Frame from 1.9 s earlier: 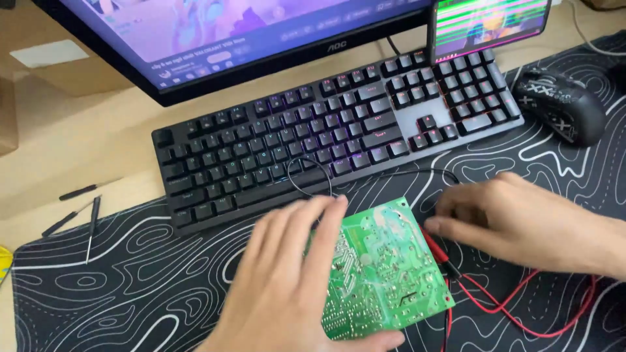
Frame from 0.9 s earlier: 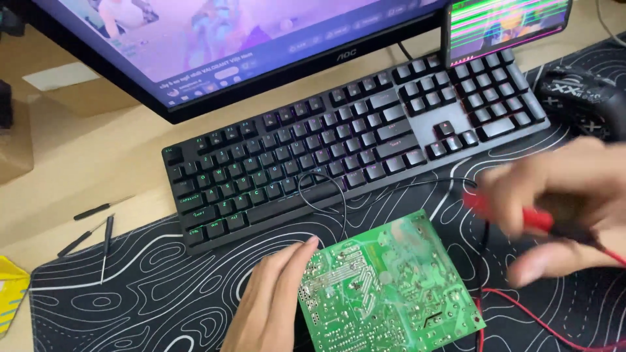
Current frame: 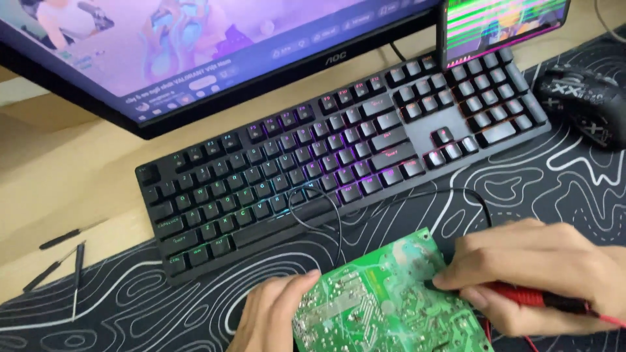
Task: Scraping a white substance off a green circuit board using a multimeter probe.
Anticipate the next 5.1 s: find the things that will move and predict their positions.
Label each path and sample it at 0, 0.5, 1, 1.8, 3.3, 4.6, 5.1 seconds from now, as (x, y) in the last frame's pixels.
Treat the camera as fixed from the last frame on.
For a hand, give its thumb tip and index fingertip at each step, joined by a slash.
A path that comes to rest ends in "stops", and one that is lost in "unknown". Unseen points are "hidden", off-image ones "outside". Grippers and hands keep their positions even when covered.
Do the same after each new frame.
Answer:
red and black multimeter probe: (514, 294) (511, 295) (501, 276) (498, 274) (502, 273) (495, 275) (480, 270)
left hand: (347, 349)/(315, 268) outside/(313, 271) (335, 349)/(313, 265) outside/(319, 264) outside/(320, 265) outside/(318, 265) outside/(315, 269)
right hand: (460, 289)/(439, 287) (462, 290)/(438, 287) (454, 284)/(432, 281) (450, 280)/(432, 283) (452, 283)/(433, 286) (443, 287)/(424, 290) (438, 293)/(417, 297)

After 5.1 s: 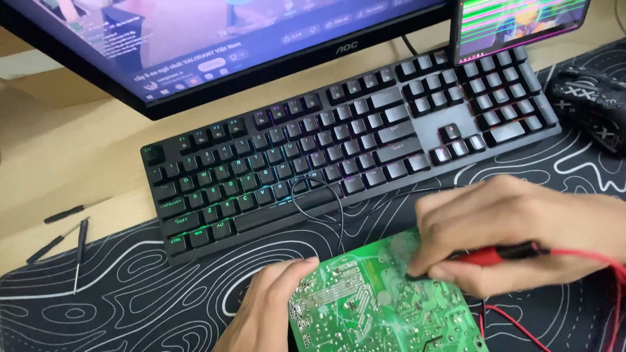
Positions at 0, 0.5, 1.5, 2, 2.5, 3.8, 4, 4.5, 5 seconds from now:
red and black multimeter probe: (479, 257) (479, 253) (486, 243) (495, 261) (500, 260) (482, 256) (480, 259) (480, 263) (478, 266)
right hand: (435, 278)/(413, 282) (433, 272)/(412, 279) (448, 266)/(423, 273) (446, 272)/(431, 284) (450, 269)/(437, 284) (433, 269)/(418, 279) (433, 272)/(416, 281) (428, 277)/(413, 287) (429, 282)/(412, 288)

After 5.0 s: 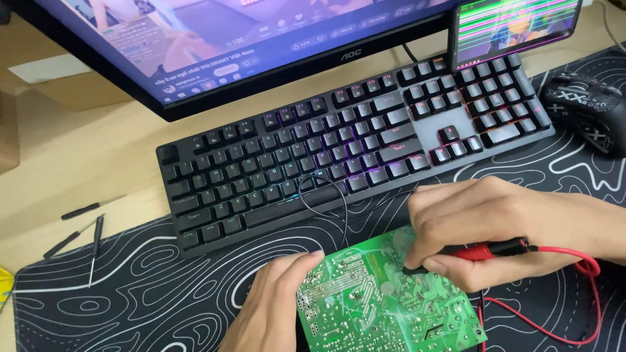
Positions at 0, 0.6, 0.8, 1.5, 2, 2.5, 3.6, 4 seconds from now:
red and black multimeter probe: (469, 253) (471, 265) (471, 259) (473, 271) (472, 258) (476, 274) (479, 273) (476, 267)
left hand: (353, 350)/(320, 251) outside/(322, 251) outside/(322, 251) outside/(325, 252) outside/(323, 252) (349, 342)/(324, 252) (354, 349)/(324, 251) (298, 292)/(277, 246)
right hand: (425, 268)/(410, 276) (423, 277)/(410, 285) (424, 277)/(410, 283) (425, 281)/(411, 288) (426, 268)/(413, 280) (422, 275)/(413, 290) (431, 273)/(419, 289) (426, 274)/(411, 283)

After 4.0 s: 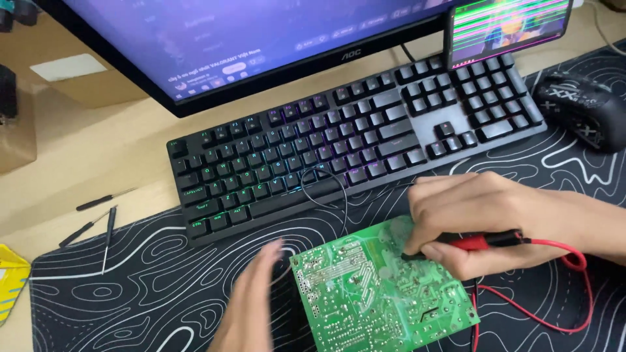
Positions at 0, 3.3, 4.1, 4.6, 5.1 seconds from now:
red and black multimeter probe: (467, 242) (460, 242) (463, 258) (466, 253) (470, 264)
right hand: (420, 249)/(407, 259) (427, 279)/(408, 251) (421, 264)/(405, 264) (422, 254)/(412, 262) (414, 253)/(412, 265)

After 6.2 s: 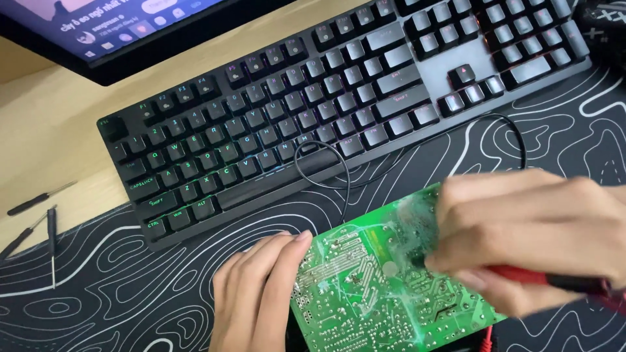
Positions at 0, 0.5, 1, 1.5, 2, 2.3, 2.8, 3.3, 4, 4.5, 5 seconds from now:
red and black multimeter probe: (512, 274) (511, 272) (509, 269) (514, 275) (518, 281) (514, 274) (508, 266) (510, 266) (515, 283) (519, 302) (518, 272)
left hand: (327, 345)/(309, 238) (328, 343)/(310, 238) (325, 333)/(311, 238) (333, 348)/(311, 238) (332, 348)/(310, 238) (330, 335)/(310, 237) (322, 321)/(311, 237) (313, 306)/(312, 238) (329, 329)/(311, 238) (335, 338)/(312, 237) (341, 346)/(312, 236)
right hand: (445, 253)/(431, 274) (451, 246)/(438, 274) (449, 252)/(434, 272) (452, 264)/(438, 273) (450, 263)/(436, 275) (449, 262)/(435, 273) (447, 254)/(433, 266) (452, 253)/(434, 266) (451, 273)/(438, 284) (461, 268)/(444, 297) (466, 255)/(444, 283)

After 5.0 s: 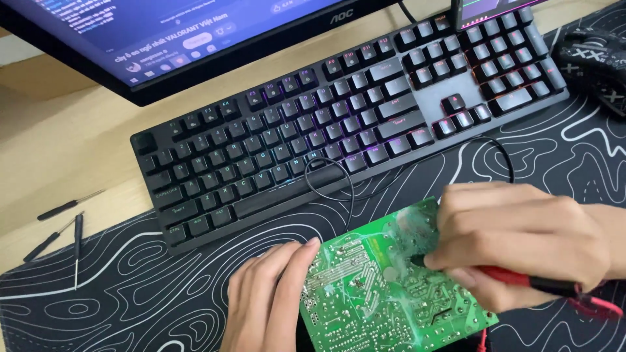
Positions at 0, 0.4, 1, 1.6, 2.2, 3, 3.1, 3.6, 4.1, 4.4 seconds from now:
red and black multimeter probe: (499, 275) (500, 303) (499, 308) (503, 308) (514, 319) (515, 312) (514, 303) (506, 293) (505, 287) (506, 296)
left hand: (343, 338)/(317, 243) (341, 338)/(318, 245) (348, 346)/(317, 243) outside/(317, 243) (350, 341)/(318, 245) (324, 298)/(317, 247) (315, 293)/(318, 246) (329, 300)/(319, 246) (350, 328)/(319, 249) (337, 309)/(318, 248)
right hand: (454, 260)/(436, 286) (450, 271)/(427, 294) (448, 285)/(428, 292) (450, 282)/(434, 291) (463, 309)/(429, 305) (461, 289)/(433, 305) (461, 284)/(435, 302) (456, 267)/(432, 290) (455, 274)/(438, 294) (458, 270)/(442, 294)

